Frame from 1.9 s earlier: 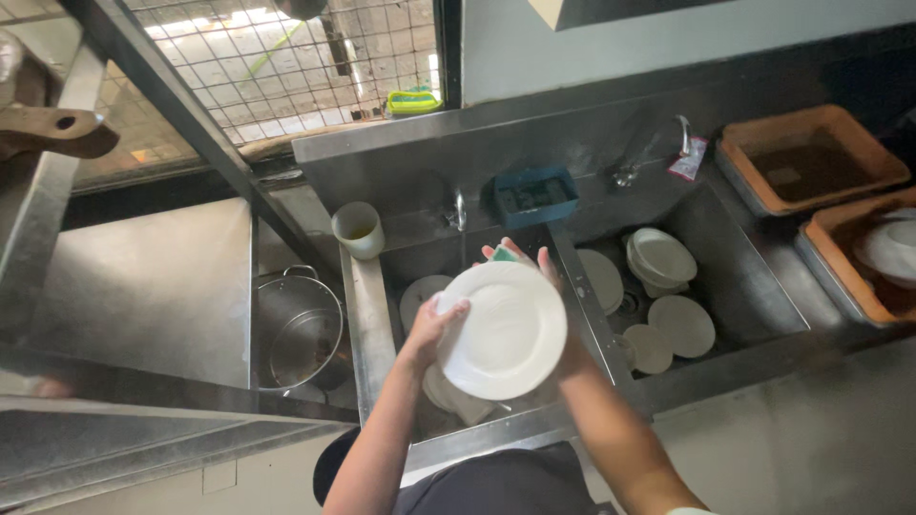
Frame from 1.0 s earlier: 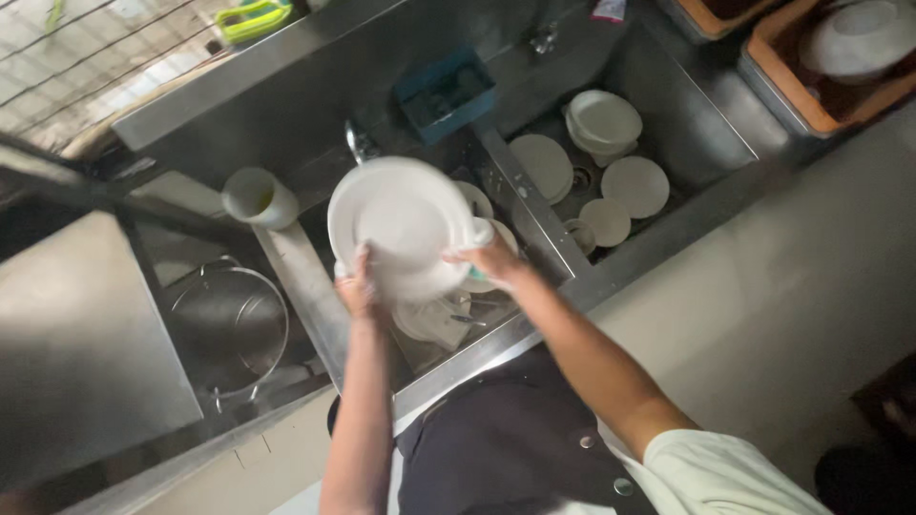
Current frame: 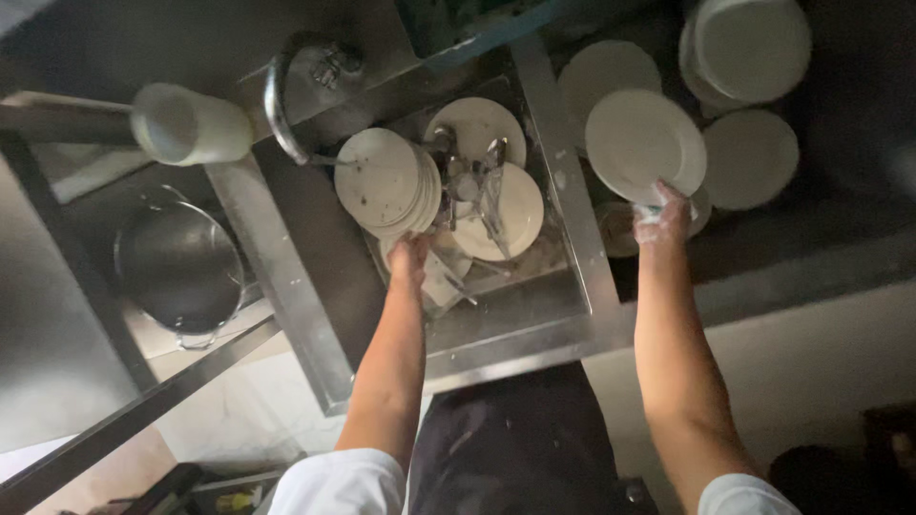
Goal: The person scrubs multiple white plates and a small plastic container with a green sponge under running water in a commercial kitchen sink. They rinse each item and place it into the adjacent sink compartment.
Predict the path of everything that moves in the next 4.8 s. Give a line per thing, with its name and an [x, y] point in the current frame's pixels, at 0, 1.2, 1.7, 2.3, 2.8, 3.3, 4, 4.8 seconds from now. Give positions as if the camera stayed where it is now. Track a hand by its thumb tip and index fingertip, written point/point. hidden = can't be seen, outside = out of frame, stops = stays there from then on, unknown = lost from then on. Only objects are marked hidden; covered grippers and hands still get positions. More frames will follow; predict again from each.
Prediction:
green soapy sponge: [651, 215] [546, 183] [486, 155] [448, 159] [432, 174] [457, 200] [494, 153] [538, 147]
white round plate: [646, 146] [626, 105] stops
white round plate: [378, 176] [399, 181] [417, 166] [435, 246] [430, 257] [472, 286] [411, 317] [444, 270]
left hand: [405, 229]/[416, 224] [382, 214]/[392, 207] [384, 148]/[392, 147] [373, 217]/[410, 198] [362, 223]/[401, 198] [418, 220]/[432, 203] [419, 271]/[415, 235] [426, 272]/[425, 245]
right hand: [662, 181]/[668, 180] [537, 182]/[550, 149] [466, 167]/[489, 126] [427, 208]/[442, 180] [424, 220]/[425, 191] [430, 216]/[431, 197] [476, 151]/[487, 137] [489, 145]/[501, 142]

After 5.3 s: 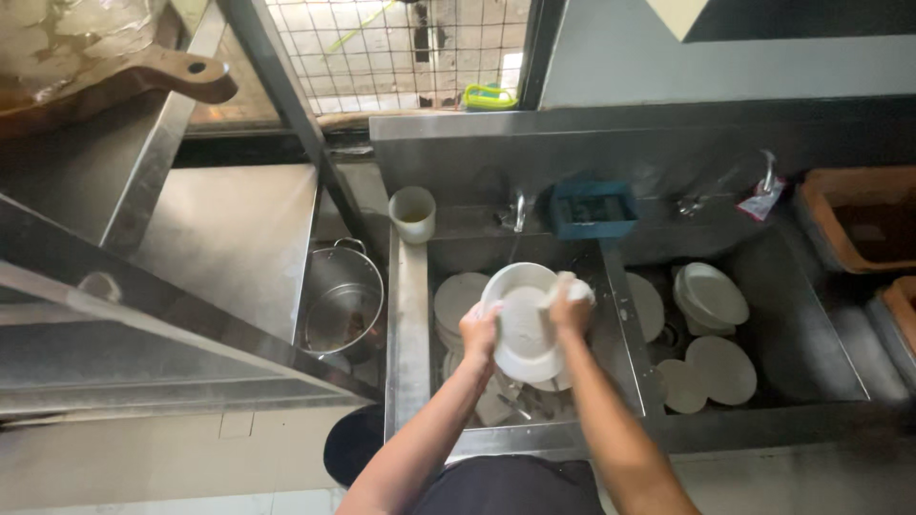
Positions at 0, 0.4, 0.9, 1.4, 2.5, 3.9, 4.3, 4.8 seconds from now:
green soapy sponge: [575, 292] [550, 291] [581, 305] [595, 308] hidden hidden [592, 360] [555, 311]
white round plate: [525, 322] [512, 293] [518, 290] [525, 300] [547, 297] [612, 316] [609, 306] [609, 306]
white round plate: [461, 302] [461, 302] [461, 302] [461, 302] [461, 302] [461, 302] [455, 284] [480, 271]
left hand: [499, 300]/[501, 298] [481, 292]/[486, 291] [480, 284]/[479, 283] [490, 280]/[486, 276] [504, 283]/[499, 281] [433, 345]/[437, 348] [422, 330]/[424, 336] [437, 323]/[424, 317]
right hand: [554, 280]/[559, 284] [522, 306]/[535, 285] [569, 283]/[554, 273] [560, 303]/[556, 289] [568, 285]/[551, 272] [619, 349]/[623, 356] [602, 340]/[610, 347] unknown

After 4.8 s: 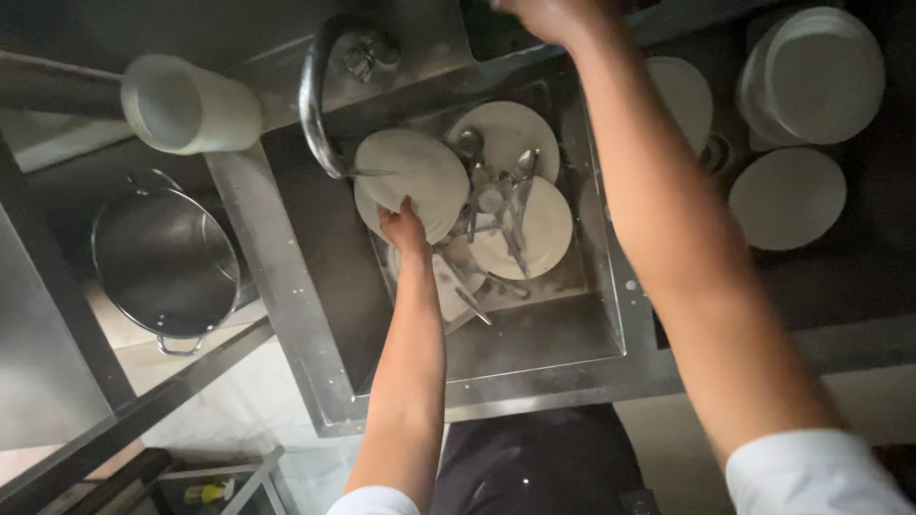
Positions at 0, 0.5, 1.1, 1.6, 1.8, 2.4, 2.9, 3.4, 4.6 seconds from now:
green soapy sponge: [590, 149] [474, 92] [492, 242] [496, 288] [435, 343] [480, 289] [459, 247] [554, 197] [554, 242]
white round plate: [409, 183] [428, 179] [464, 343] [456, 372] [394, 359] [466, 363] [465, 365] [452, 312] [414, 255]
left hand: [404, 196]/[386, 186] [395, 151]/[405, 150] [419, 259]/[447, 235] [418, 285]/[445, 255] [361, 289]/[399, 256] [438, 293]/[433, 251] [441, 301]/[446, 278] [413, 294]/[415, 271] [359, 255]/[375, 245]

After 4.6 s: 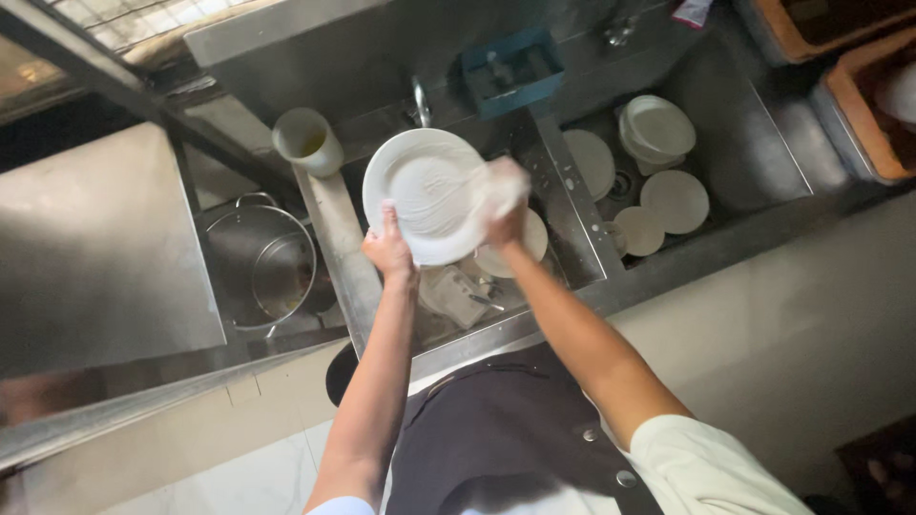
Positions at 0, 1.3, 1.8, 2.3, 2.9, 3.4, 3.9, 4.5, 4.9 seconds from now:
green soapy sponge: [501, 186] [527, 197] [543, 167] [575, 239] [599, 248] [565, 232] [519, 212] [464, 193] [436, 202]
white round plate: [426, 196] [448, 172] [464, 210] [516, 215] [589, 186] [578, 167] stops
small bluish-white plastic dish: [405, 228] [405, 228] [405, 228] [405, 228] [405, 228] [383, 219] [439, 200] [455, 220] [474, 219]
left hand: [391, 207]/[397, 211] [409, 177]/[407, 168] [424, 197]/[425, 185] [476, 236]/[475, 231] [412, 265]/[417, 266] [380, 242]/[384, 242] [413, 207]/[406, 209] [412, 207]/[429, 203] [411, 209]/[431, 206]
right hand: [478, 198]/[489, 169] [490, 190]/[488, 173] [524, 172]/[505, 160] [548, 234]/[551, 226] [599, 222]/[607, 222] [575, 218]/[578, 223] [519, 209]/[528, 187] [440, 216]/[438, 199] [443, 225]/[437, 200]

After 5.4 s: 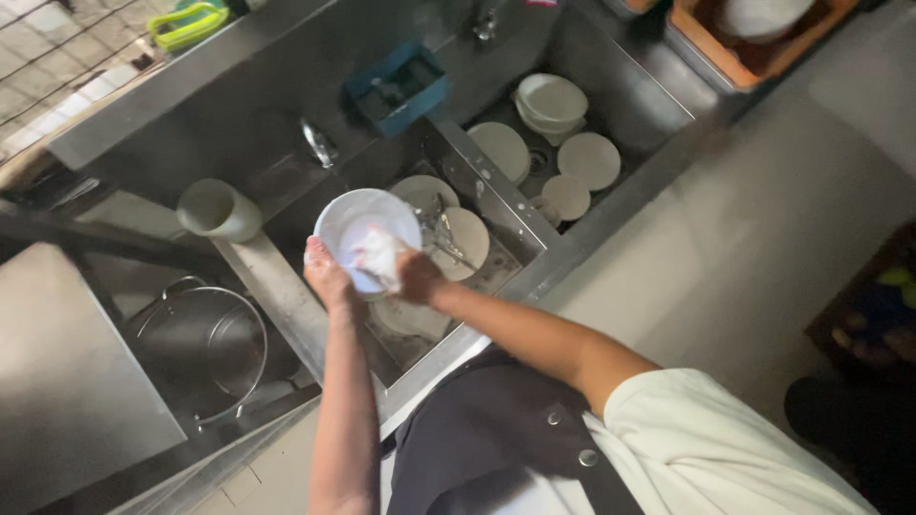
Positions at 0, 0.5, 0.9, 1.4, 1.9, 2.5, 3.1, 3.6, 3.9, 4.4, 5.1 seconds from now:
green soapy sponge: [378, 255] [427, 207] [403, 219] [362, 204] [416, 181] [538, 211] [538, 196] [394, 259] [405, 268] [407, 182] [418, 178]
small bluish-white plastic dish: [366, 239] [367, 234] [376, 221] [374, 232] [399, 215] [543, 169] [577, 165] stops
white plate with orange speck: [349, 257] [349, 257] [349, 257] [349, 257] [349, 257] [349, 257] [349, 257] [327, 251] [321, 235] [378, 206] [374, 237]
left hand: [319, 240]/[341, 233] [335, 235]/[324, 231] [364, 211]/[382, 202] [370, 242]/[380, 235] [416, 250]/[406, 219] [403, 333]/[396, 317] [360, 299]/[366, 300] [340, 298]/[346, 298] [321, 280]/[327, 282] [359, 232]/[369, 242] [360, 250]/[358, 246]
right hand: [378, 255]/[359, 234] [408, 223]/[404, 197] [386, 220]/[382, 209] [356, 206]/[347, 177] [395, 208]/[396, 177] [539, 191]/[541, 197] [549, 181]/[545, 183] [383, 262]/[385, 248] [405, 255]/[397, 253] [399, 194]/[405, 168] [425, 224]/[422, 217]

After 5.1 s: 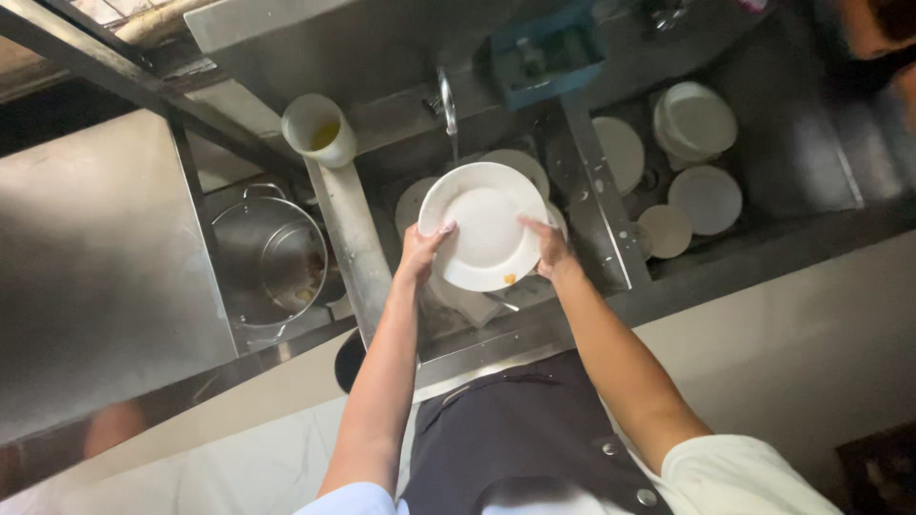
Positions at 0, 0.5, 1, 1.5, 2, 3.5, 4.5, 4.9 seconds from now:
green soapy sponge: [541, 172] [557, 175] [510, 209] [480, 195] [466, 208] hidden hidden hidden
white plate with orange speck: [482, 226] [492, 205] [509, 248] [510, 238] [505, 233] [498, 214] [487, 143] [480, 151]
left hand: [450, 222]/[447, 215] [467, 198]/[470, 190] [466, 226]/[477, 215] [458, 211]/[483, 200] [447, 203]/[478, 191] [456, 198]/[455, 187] [438, 149]/[440, 138] [429, 149]/[428, 138]
right hand: [523, 218]/[519, 207] [511, 192]/[522, 169] [486, 227]/[501, 182] [475, 218]/[474, 185] [463, 231]/[455, 205] [516, 208]/[503, 186] [528, 172]/[529, 152] [523, 165]/[543, 136]

